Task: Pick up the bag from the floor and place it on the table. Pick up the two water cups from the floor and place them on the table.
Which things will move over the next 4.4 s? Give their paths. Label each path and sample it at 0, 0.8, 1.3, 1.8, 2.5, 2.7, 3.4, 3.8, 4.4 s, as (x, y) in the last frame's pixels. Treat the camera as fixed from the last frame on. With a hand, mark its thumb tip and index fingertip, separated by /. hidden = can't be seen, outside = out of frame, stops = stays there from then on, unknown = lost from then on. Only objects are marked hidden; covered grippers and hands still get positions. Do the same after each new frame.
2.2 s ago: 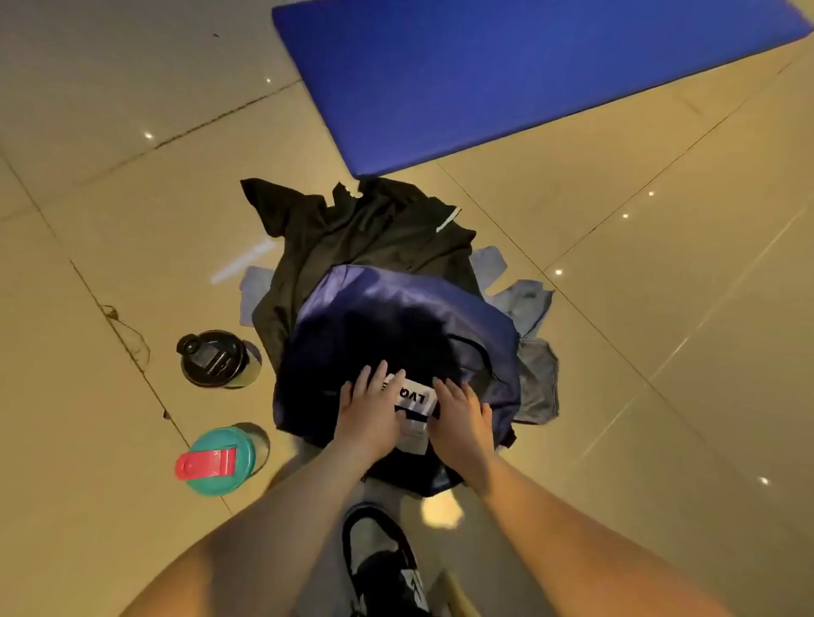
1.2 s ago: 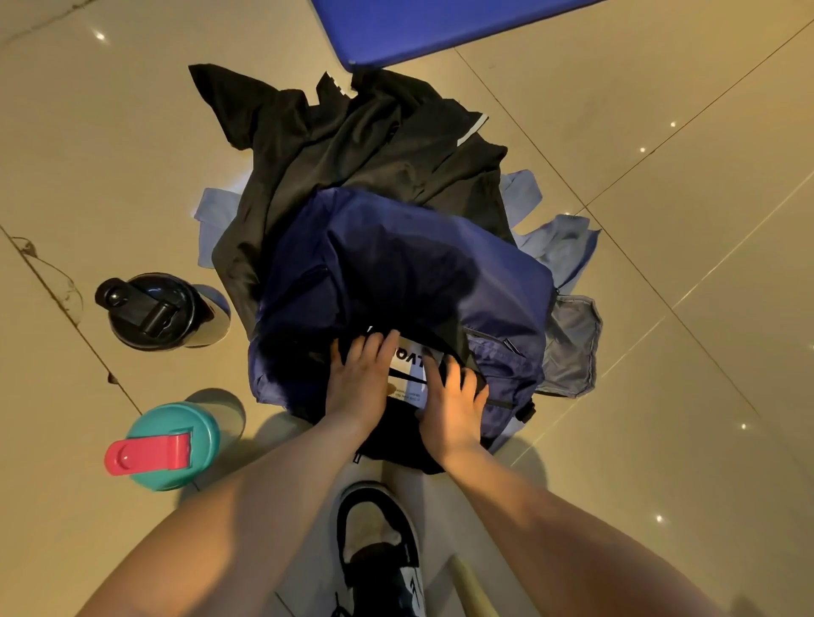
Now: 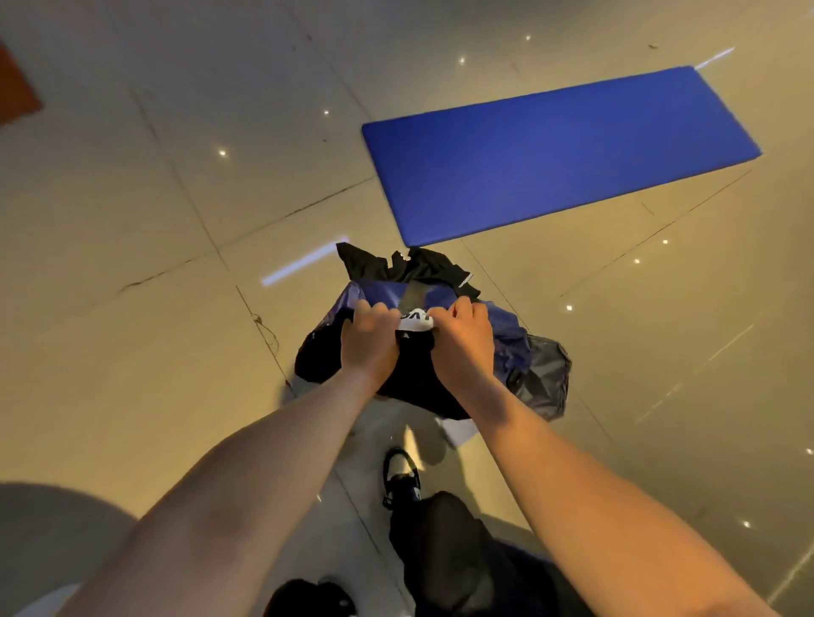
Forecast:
navy blue duffel bag: (417, 350) hidden hidden hidden outside hidden hidden outside outside

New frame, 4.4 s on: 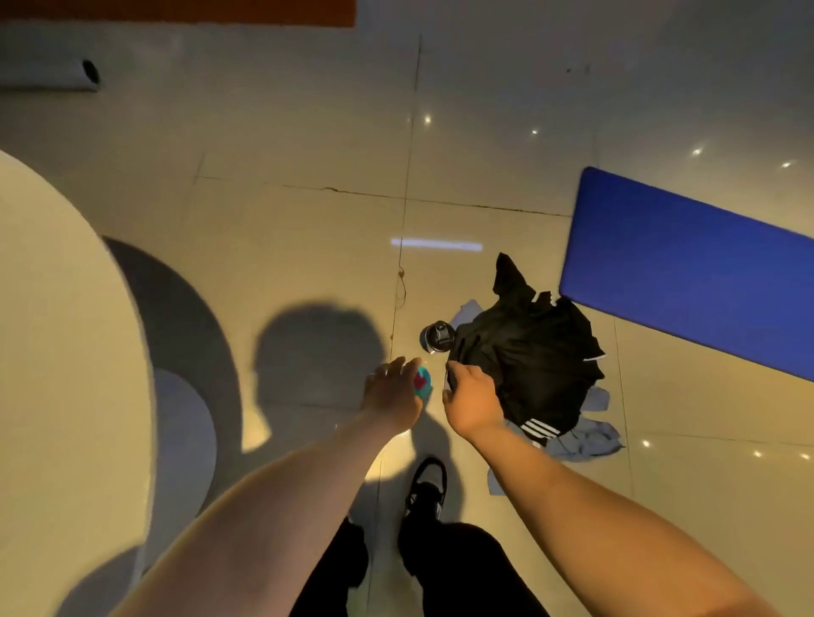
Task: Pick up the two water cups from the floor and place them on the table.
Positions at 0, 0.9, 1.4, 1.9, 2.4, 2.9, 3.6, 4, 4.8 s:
shaker cup with teal and pink lid: (421, 382) (421, 382) (424, 383) (418, 375) (324, 411) outside outside hidden outside
black shaker cup: (438, 337) (438, 337) (438, 351) (438, 376) (366, 415) (64, 521) outside hidden outside
left hand: (415, 392)/(416, 354) (430, 360)/(428, 332) (431, 392)/(424, 349) (423, 391)/(419, 362) (345, 456)/(320, 412) outside unknown
right hand: (446, 391)/(454, 361) (434, 353)/(440, 332) (426, 361)/(444, 343) (430, 393)/(443, 363) (352, 461)/(368, 403) outside unknown

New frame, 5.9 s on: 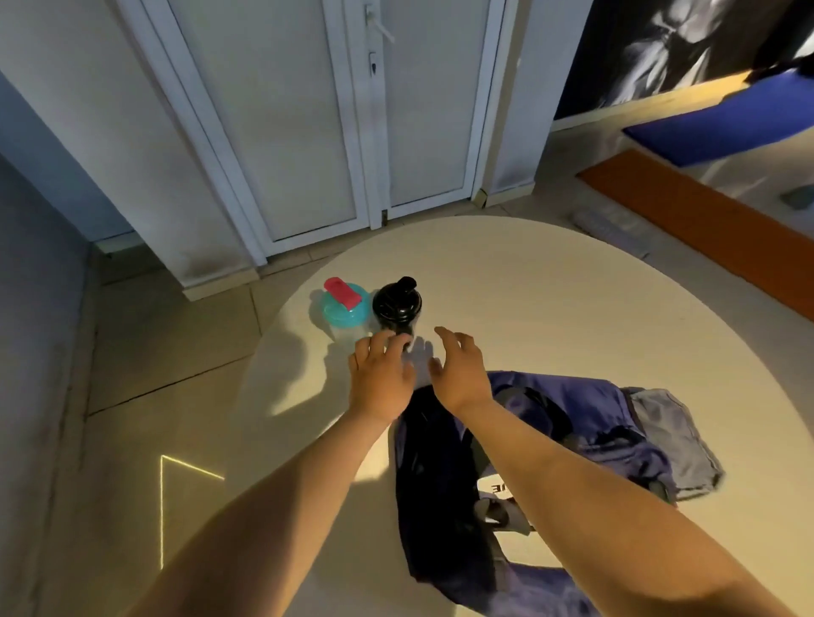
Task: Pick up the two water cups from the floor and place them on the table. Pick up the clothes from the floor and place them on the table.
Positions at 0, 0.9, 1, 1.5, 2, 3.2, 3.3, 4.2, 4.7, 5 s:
navy blue duffel bag: (521, 477) (484, 439) (474, 426) (437, 394) stops
left hand: (407, 363)/(406, 334) (525, 496)/(510, 425) (510, 470)/(495, 409) (748, 611)/(748, 568) outside outside outside outside outside outside
right hand: (435, 357)/(438, 328) (537, 473)/(548, 428) (531, 456)/(540, 414) outside/(776, 607) outside outside outside outside outside outside

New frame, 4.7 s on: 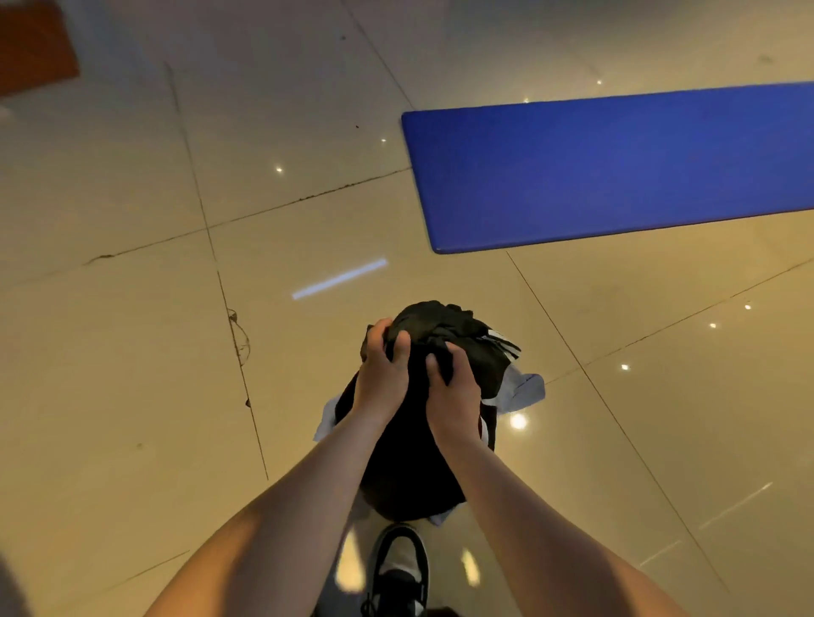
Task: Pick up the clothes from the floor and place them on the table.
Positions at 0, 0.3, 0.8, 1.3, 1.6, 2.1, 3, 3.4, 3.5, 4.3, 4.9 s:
bundle of black clothes: (420, 401) (383, 456) (222, 419) outside outside hidden outside outside stops
light blue garment: (519, 388) (525, 432) (451, 394) (451, 394) (451, 394) (451, 394) (451, 394) (451, 394) (451, 394) (451, 394) (415, 381)
left hand: (402, 333)/(393, 321) (361, 354)/(347, 327) outside/(35, 311) unknown
right hand: (432, 355)/(436, 344) (391, 363)/(424, 315) (51, 343)/(52, 298) unknown

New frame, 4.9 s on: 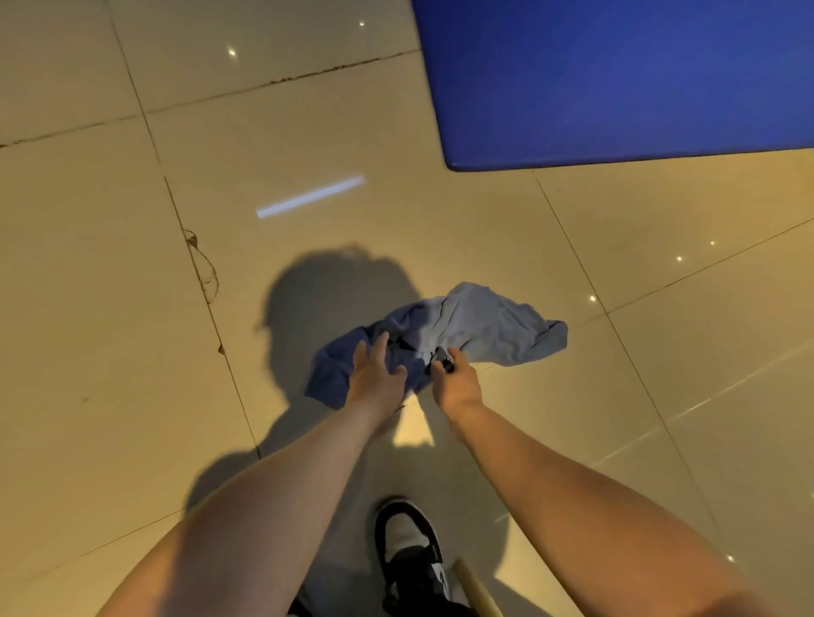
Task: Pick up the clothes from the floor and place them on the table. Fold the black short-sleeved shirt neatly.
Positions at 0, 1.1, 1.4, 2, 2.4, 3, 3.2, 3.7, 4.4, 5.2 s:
light blue garment: (439, 333) (223, 484) hidden hidden hidden hidden hidden hidden hidden hidden
left hand: (399, 366)/(382, 335) (221, 494)/(229, 474) outside unknown
right hand: (431, 364)/(434, 362) (242, 486)/(219, 486) unknown

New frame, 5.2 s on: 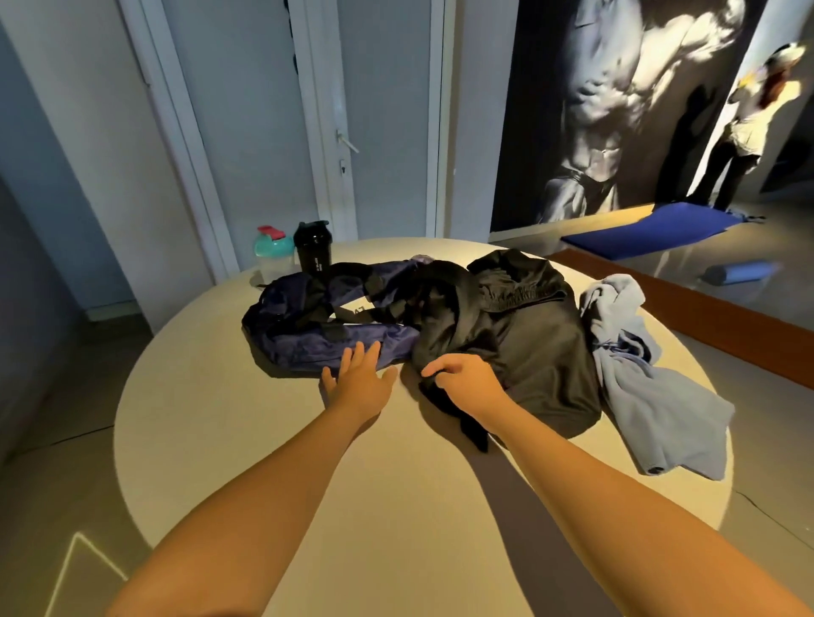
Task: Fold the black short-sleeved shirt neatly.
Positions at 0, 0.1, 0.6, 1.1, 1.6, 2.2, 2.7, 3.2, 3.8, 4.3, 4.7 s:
black short-sleeved shirt: (448, 337) (431, 344) (431, 381) (442, 493) (454, 590) outside outside outside (404, 600) (420, 573) (421, 604)
left hand: (390, 365)/(374, 341) (372, 353)/(360, 337) (397, 394)/(411, 395) (410, 443)/(418, 431) (427, 520)/(421, 492) (305, 522)/(298, 473) (397, 526)/(390, 482) (363, 490)/(362, 460) (466, 498)/(464, 483) (538, 493)/(522, 449) (511, 469)/(503, 437)
right hand: (445, 378)/(425, 378) (432, 383)/(414, 389) (466, 386)/(468, 378) (457, 465)/(449, 457) (460, 537)/(450, 521) (407, 581)/(421, 501) (431, 531)/(439, 484) (444, 510)/(454, 472) (541, 504)/(539, 458) (605, 496)/(594, 469) (554, 509)/(555, 457)

